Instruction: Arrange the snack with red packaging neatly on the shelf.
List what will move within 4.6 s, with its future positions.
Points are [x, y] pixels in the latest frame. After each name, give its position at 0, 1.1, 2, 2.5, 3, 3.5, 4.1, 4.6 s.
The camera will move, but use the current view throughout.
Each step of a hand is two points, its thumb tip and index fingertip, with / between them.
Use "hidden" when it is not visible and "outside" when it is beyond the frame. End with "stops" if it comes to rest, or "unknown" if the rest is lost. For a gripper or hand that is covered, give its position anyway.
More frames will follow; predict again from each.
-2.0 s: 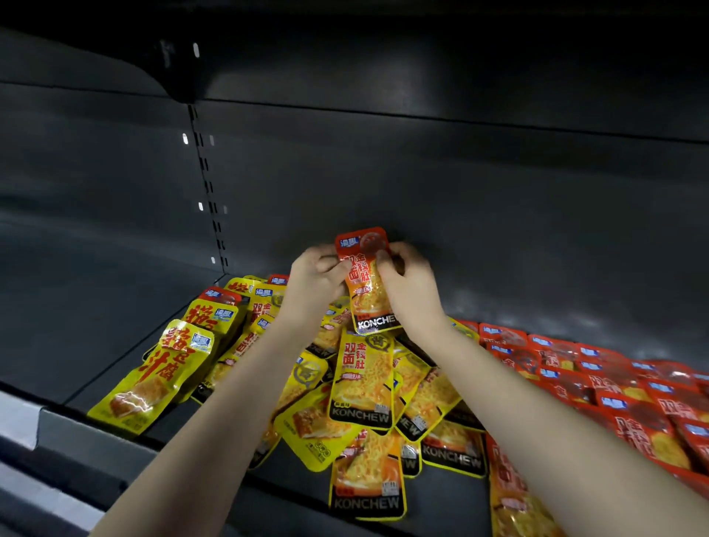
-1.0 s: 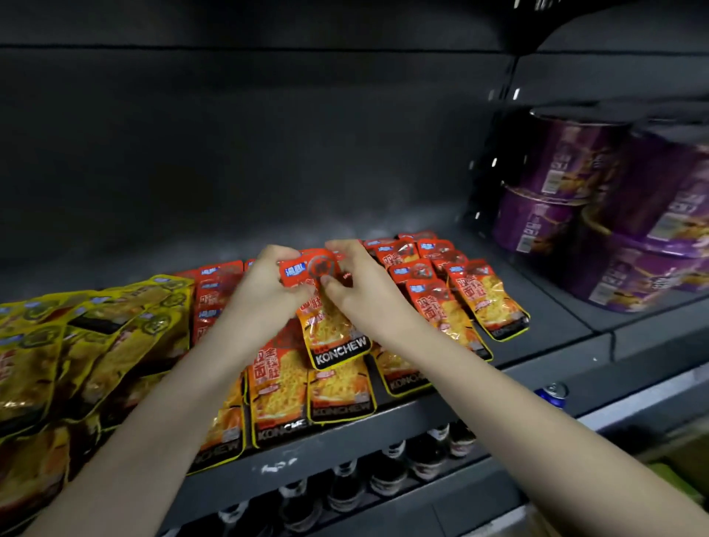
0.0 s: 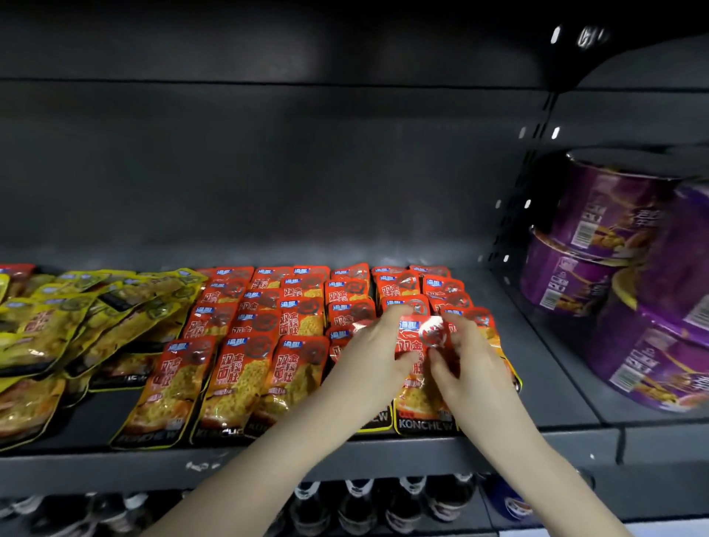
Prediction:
red KONCHEW snack packet: [421, 374] [419, 378] [383, 371] hidden hidden hidden hidden hidden
yellow KONCHEW snack packets: [128, 344] [128, 344] [128, 344] [128, 344] [128, 344] [116, 353] [95, 367] [95, 358]
yellow KONCHEW snack packet: [38, 335] [38, 335] [38, 335] [38, 335] [0, 327] outside outside outside
left hand: [418, 345]/[419, 302] [389, 304]/[396, 300] [210, 295]/[232, 287] [142, 327]/[153, 296] [119, 312]/[124, 287] [93, 294]/[103, 281] [84, 281]/[81, 277] [84, 296]/[66, 300]
right hand: [429, 347]/[437, 309] [408, 367]/[421, 340] [259, 315]/[267, 306] [142, 307]/[147, 295] [137, 299]/[153, 280] [117, 310]/[139, 279] [87, 330]/[119, 299] [131, 306]/[118, 286]

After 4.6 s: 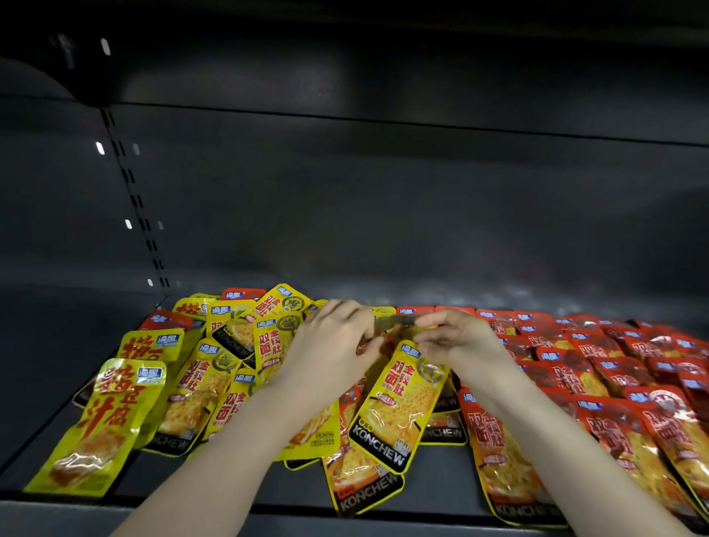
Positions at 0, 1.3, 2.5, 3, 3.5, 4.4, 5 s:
yellow KONCHEW snack packets: [399, 404] [394, 338] [381, 315] [347, 297] [260, 362] [236, 372] [236, 372]
yellow KONCHEW snack packet: [445, 396] [445, 396] [445, 396] [445, 396] [445, 396] [422, 389] [432, 381]
left hand: [383, 335]/[367, 338] [368, 325]/[367, 326] [377, 308]/[374, 294] [352, 301]/[350, 275] [275, 331]/[271, 320] [384, 348]/[383, 315] [407, 349]/[407, 330]
right hand: [419, 348]/[413, 327] [420, 305]/[409, 279] [384, 267]/[383, 264] [350, 281]/[359, 263] [283, 330]/[295, 299] [407, 344]/[422, 317] [426, 331]/[421, 318]

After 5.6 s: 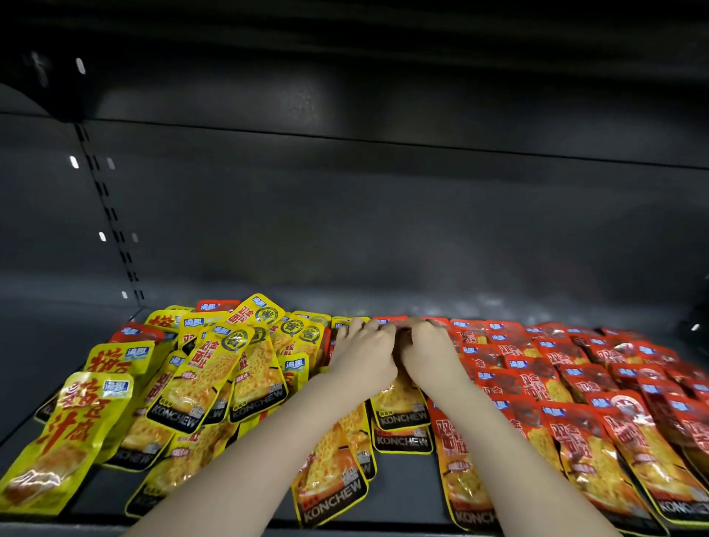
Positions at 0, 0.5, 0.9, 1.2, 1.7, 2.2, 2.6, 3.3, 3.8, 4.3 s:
yellow KONCHEW snack packet: [398, 390] [377, 378] [353, 372] [355, 365] [243, 362] [248, 370] [239, 360] stops
left hand: [382, 345]/[388, 326] [368, 325]/[389, 334] [348, 311]/[369, 319] [344, 297]/[362, 309] [267, 288]/[280, 302] [274, 307]/[286, 322] [309, 302]/[320, 304] [454, 490]/[452, 400] [473, 497]/[478, 405] [414, 434]/[420, 363]
right hand: [410, 341]/[395, 334] [444, 321]/[426, 307] [389, 348]/[391, 333] [380, 371]/[391, 343] [386, 363]/[385, 344] [385, 360]/[383, 344] [388, 354]/[386, 343] [459, 419]/[450, 382] [478, 431]/[464, 373] [438, 389]/[432, 348]

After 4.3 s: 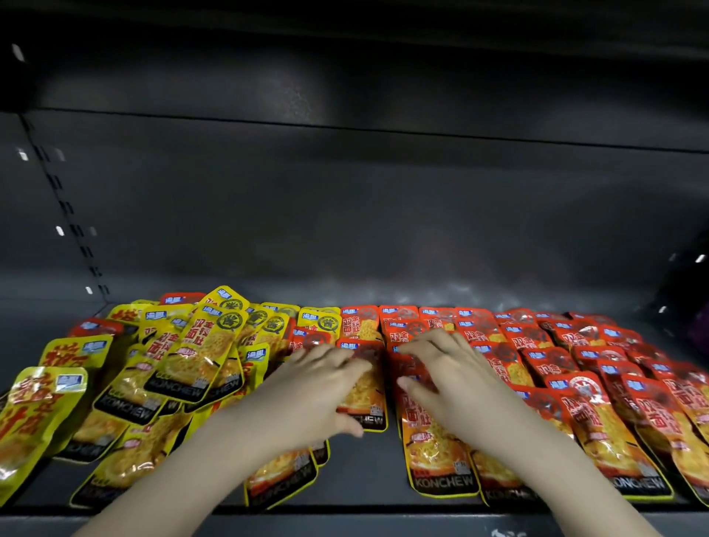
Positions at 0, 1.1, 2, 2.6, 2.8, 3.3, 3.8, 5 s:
red KONCHEW snack packet: [308, 341] [308, 341] [311, 343] [309, 322] [304, 311] [364, 353] [363, 375] [359, 337]
left hand: [370, 419]/[380, 350] [337, 342]/[336, 315] [312, 327]/[313, 323] [311, 305]/[298, 302] [308, 297]/[311, 298] [342, 321]/[344, 297] [352, 342]/[356, 322] [280, 328]/[292, 323]
right hand: [393, 374]/[391, 334] [358, 324]/[352, 315] [320, 338]/[318, 328] [329, 296]/[324, 297] [330, 285]/[325, 281] [369, 304]/[356, 291] [379, 333]/[370, 323] [319, 343]/[312, 343]

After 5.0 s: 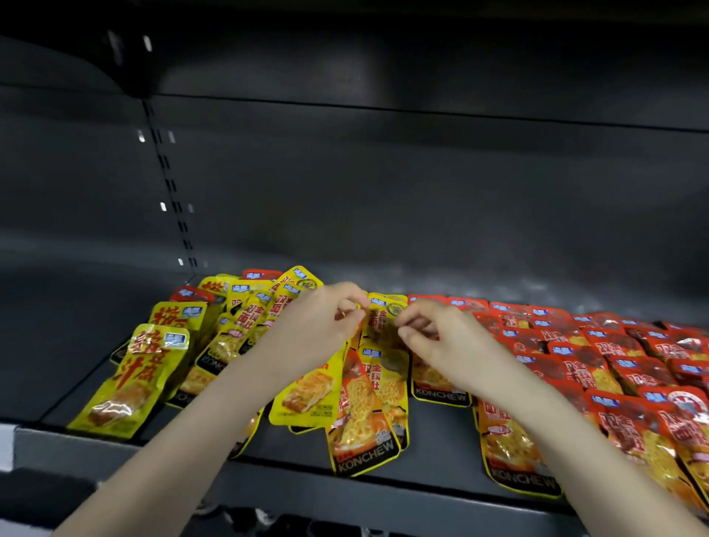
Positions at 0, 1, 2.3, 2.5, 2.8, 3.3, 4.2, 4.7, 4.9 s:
red KONCHEW snack packet: [358, 415] [362, 414] [444, 390] [451, 399] [450, 400] [450, 394] [442, 400] stops
left hand: [362, 308]/[373, 305] [357, 350]/[363, 327] [438, 330]/[434, 321] [446, 345]/[436, 333] [432, 334]/[432, 321] [433, 338]/[429, 319] [381, 285]/[394, 278] [372, 297]/[379, 294] [373, 315]/[376, 312]
right hand: [397, 327]/[390, 326] [360, 355]/[358, 367] [457, 328]/[449, 325] [457, 337]/[448, 334] [462, 339]/[454, 336] [463, 337]/[454, 332] [452, 302]/[442, 299] [392, 303]/[392, 297] [379, 329]/[385, 322]

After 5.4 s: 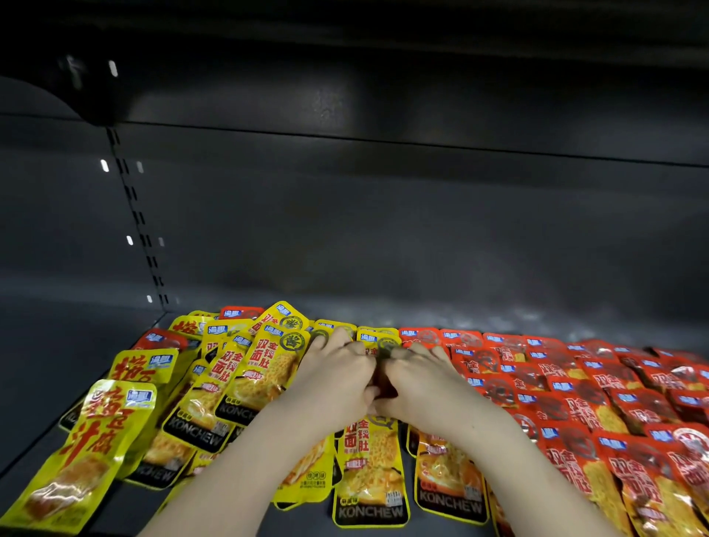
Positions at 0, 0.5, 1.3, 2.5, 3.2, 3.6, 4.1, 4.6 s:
yellow KONCHEW snack packet: [370, 462] [369, 453] [373, 416] [374, 426] stops
red KONCHEW snack packet: hidden hidden hidden [341, 382] [342, 382] [341, 364] [370, 339] [450, 444]
left hand: [383, 379]/[365, 369] [378, 377]/[367, 369] [358, 362]/[367, 345] [326, 329]/[337, 315] [328, 332]/[337, 314] [335, 322]/[333, 297] [364, 314]/[351, 279] [450, 413]/[446, 368]
right hand: [364, 398]/[379, 375] [386, 374]/[386, 365] [391, 353]/[394, 342] [359, 342]/[357, 342] [346, 342]/[346, 338] [359, 313]/[355, 310] [403, 283]/[395, 269] [473, 376]/[461, 365]

